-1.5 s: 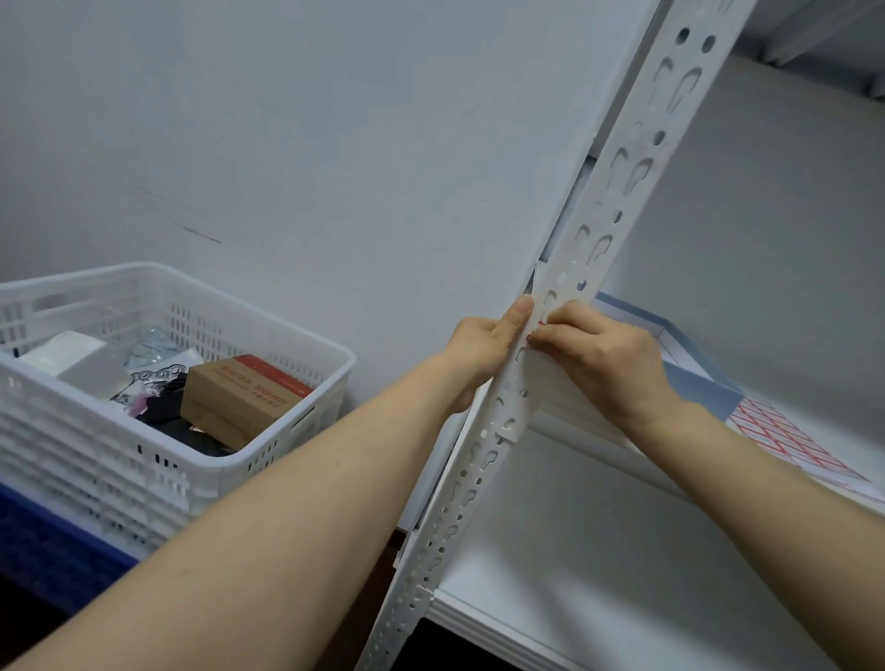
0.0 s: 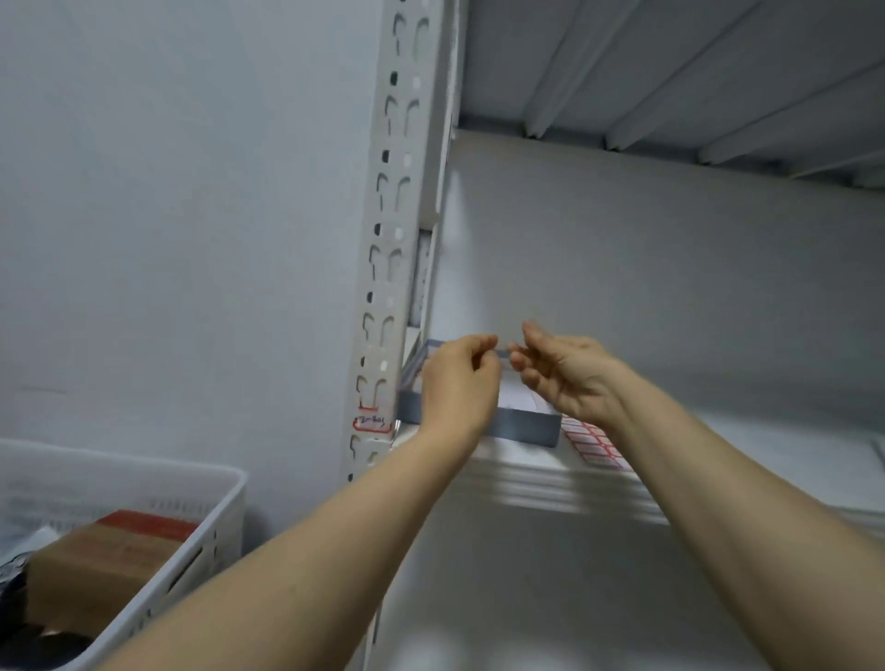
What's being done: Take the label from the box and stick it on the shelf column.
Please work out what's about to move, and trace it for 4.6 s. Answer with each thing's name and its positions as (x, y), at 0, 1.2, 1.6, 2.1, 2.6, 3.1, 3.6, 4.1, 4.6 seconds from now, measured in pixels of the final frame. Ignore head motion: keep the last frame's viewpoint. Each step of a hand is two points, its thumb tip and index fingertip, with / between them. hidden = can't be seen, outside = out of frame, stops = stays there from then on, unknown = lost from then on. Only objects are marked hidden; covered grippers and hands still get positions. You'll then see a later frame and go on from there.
left hand: (487, 350)/(490, 333) (498, 333)/(525, 347) (511, 342)/(511, 363) (493, 372)/(497, 356) (488, 397)/(500, 382) (494, 376)/(507, 366) (479, 373)/(492, 355) (466, 371)/(490, 357) (325, 390)/(340, 390)
right hand: (520, 323)/(520, 342) (574, 327)/(543, 344) (532, 356)/(528, 353) (530, 386)/(517, 375) (529, 465)/(520, 455) (545, 374)/(534, 372) (507, 391)/(534, 390) (511, 401)/(506, 398) (414, 392)/(416, 396)

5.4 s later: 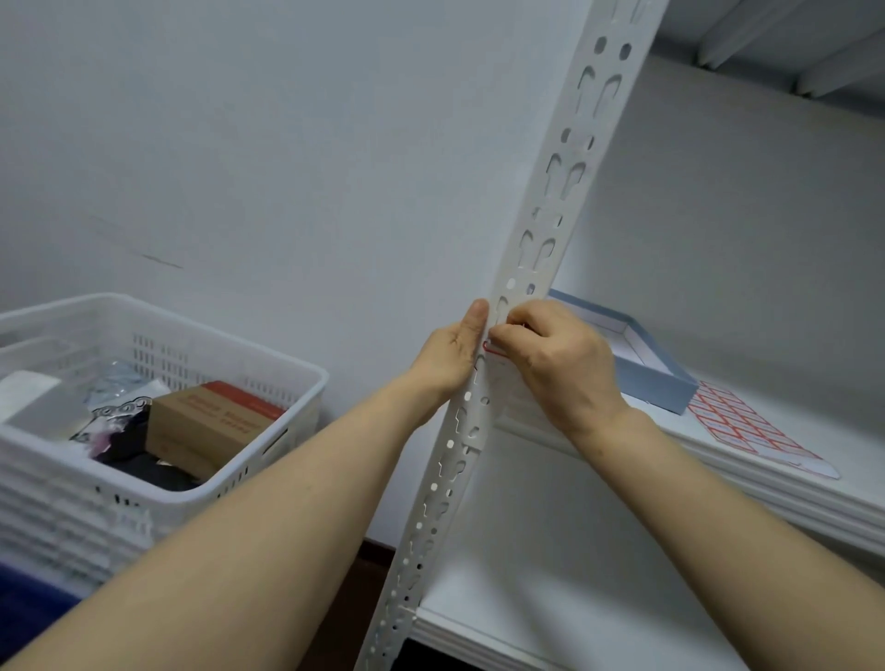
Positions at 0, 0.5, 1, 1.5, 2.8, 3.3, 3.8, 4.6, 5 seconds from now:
right hand: (503, 334)/(508, 336) (506, 328)/(512, 336) (499, 329)/(511, 336) (504, 327)/(516, 338) (530, 331)/(526, 345) (517, 340)/(513, 331) (506, 308)/(522, 342) (507, 331)/(511, 334) (508, 323)/(520, 337)

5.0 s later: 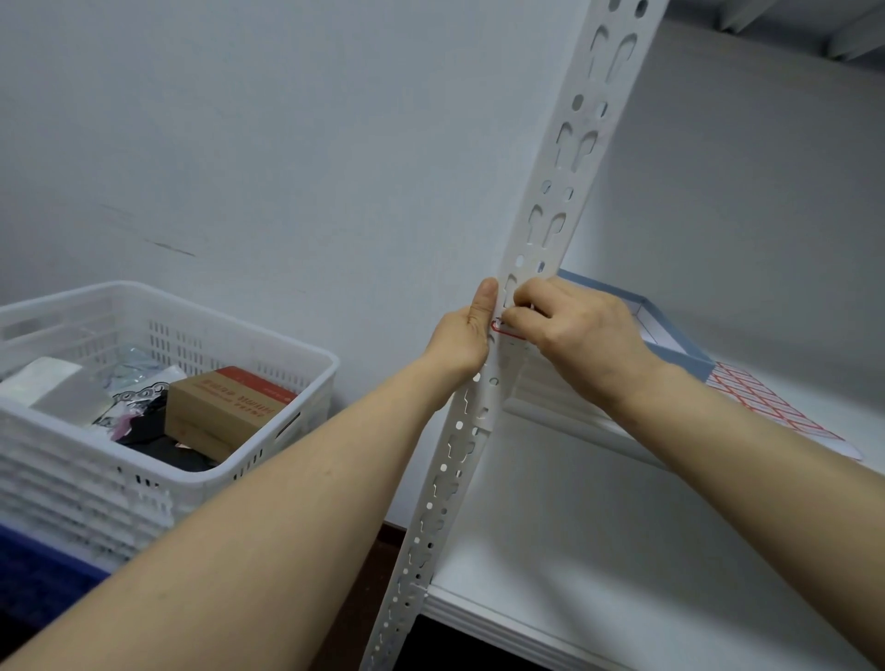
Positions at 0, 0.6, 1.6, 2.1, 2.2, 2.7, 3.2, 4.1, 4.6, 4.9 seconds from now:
left hand: (493, 275)/(506, 330) (489, 274)/(516, 324) (494, 276)/(500, 334) (495, 276)/(504, 332) (495, 275)/(502, 331) (495, 276)/(496, 337) (494, 273)/(506, 331) (528, 257)/(530, 240) (635, 283)/(639, 264) (600, 290)/(628, 268)
right hand: (517, 301)/(529, 316) (526, 315)/(521, 318) (521, 302)/(537, 320) (527, 294)/(537, 315) (529, 296)/(537, 315) (525, 300)/(530, 314) (511, 310)/(529, 321) (633, 275)/(633, 291) (697, 321)/(677, 298) (669, 309)/(677, 312)

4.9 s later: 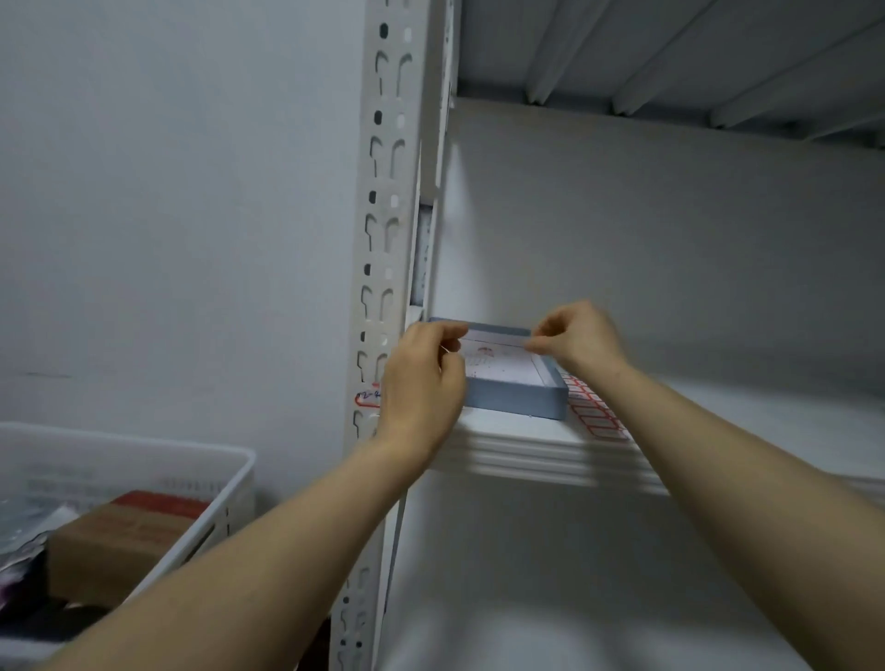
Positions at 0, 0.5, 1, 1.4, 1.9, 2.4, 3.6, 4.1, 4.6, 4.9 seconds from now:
left hand: (439, 350)/(462, 324) (390, 387)/(353, 356) (372, 385)/(387, 366) (368, 392)/(384, 361) (369, 382)/(384, 365) (369, 383)/(383, 359) (373, 391)/(385, 355) stops
right hand: (523, 346)/(529, 348) (399, 307)/(363, 329) (395, 317)/(374, 331) stops

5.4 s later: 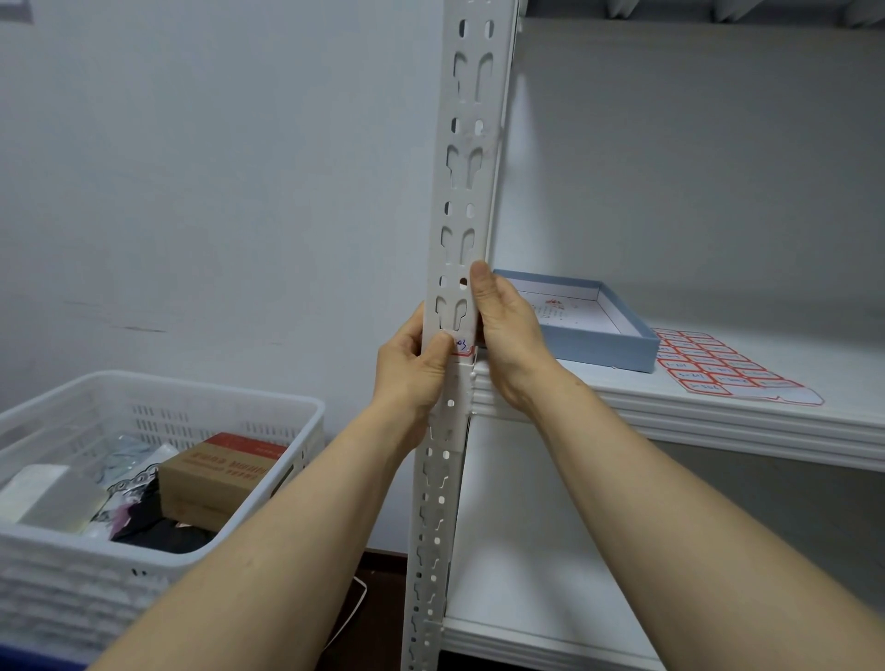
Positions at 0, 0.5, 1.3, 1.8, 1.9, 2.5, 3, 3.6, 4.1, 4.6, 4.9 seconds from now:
left hand: (449, 340)/(469, 303) (448, 338)/(462, 300) (440, 344)/(430, 310) (454, 335)/(448, 332) (451, 335)/(448, 334) (431, 332)/(435, 334) (426, 339)/(434, 339) (460, 330)/(449, 336) (596, 275)/(613, 293) (622, 268)/(596, 286) (606, 243)/(602, 285)
right hand: (472, 260)/(453, 277) (471, 261)/(454, 275) (486, 268)/(454, 279) (484, 268)/(455, 278) (485, 268)/(455, 277) (482, 269)/(455, 282) (481, 268)/(456, 286) (484, 276)/(455, 282) (656, 241)/(612, 258) (653, 245)/(620, 264) (639, 260)/(615, 272)

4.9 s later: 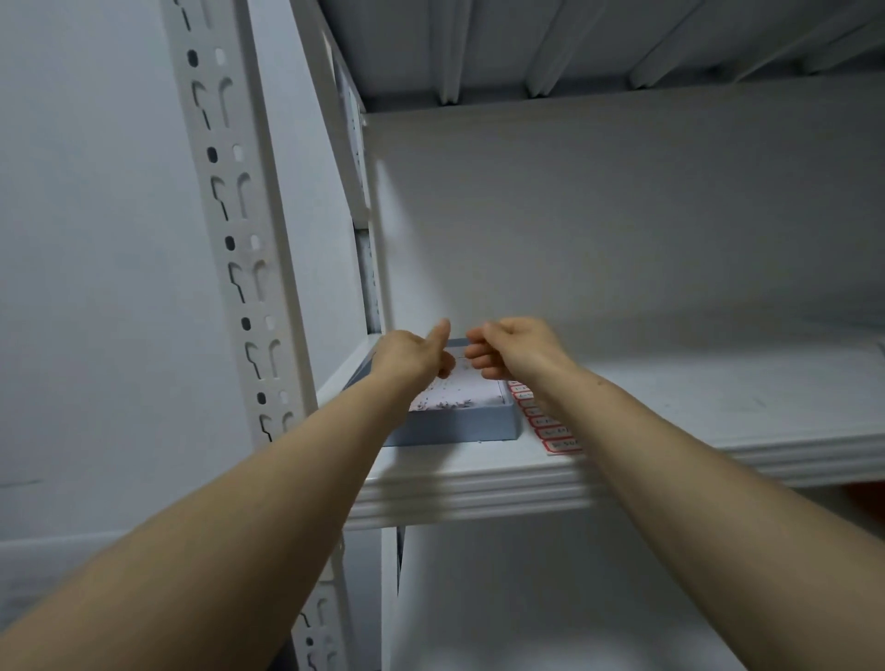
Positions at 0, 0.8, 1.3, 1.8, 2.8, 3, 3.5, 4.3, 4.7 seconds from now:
left hand: (445, 316)/(456, 356) (420, 343)/(425, 336) (250, 455)/(290, 447) (238, 440)/(331, 444) (260, 451)/(326, 456) (260, 454)/(322, 456) (266, 454)/(320, 458) (265, 456)/(323, 451) (267, 453)/(319, 461)
right hand: (483, 325)/(466, 340) (443, 347)/(443, 340) (274, 473)/(324, 390) (268, 458)/(283, 436) (287, 448)/(280, 462) (298, 446)/(285, 460) (294, 446)/(288, 454) (276, 465)/(282, 464) (292, 447)/(287, 470)

